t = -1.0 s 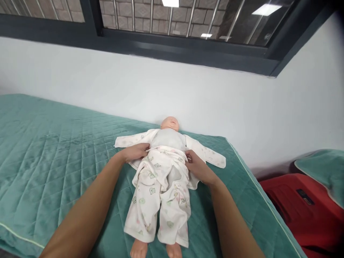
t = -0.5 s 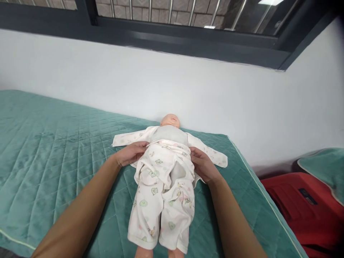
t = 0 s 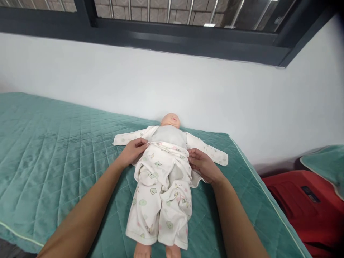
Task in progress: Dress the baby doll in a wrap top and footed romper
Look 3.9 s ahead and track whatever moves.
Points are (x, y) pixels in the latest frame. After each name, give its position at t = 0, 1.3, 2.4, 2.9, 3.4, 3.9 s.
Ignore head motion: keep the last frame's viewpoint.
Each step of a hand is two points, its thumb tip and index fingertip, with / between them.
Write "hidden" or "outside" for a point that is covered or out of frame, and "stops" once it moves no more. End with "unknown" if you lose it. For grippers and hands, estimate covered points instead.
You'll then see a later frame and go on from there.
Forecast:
left hand: (150, 144)/(148, 146) (147, 148)/(146, 148) (154, 147)/(156, 145) (153, 159)/(161, 149) (156, 153)/(160, 147) (156, 153)/(157, 150)
right hand: (186, 157)/(189, 155) (185, 161)/(185, 162) (182, 153)/(179, 150) (185, 161)/(179, 155) (185, 158)/(177, 150) (184, 158)/(179, 152)

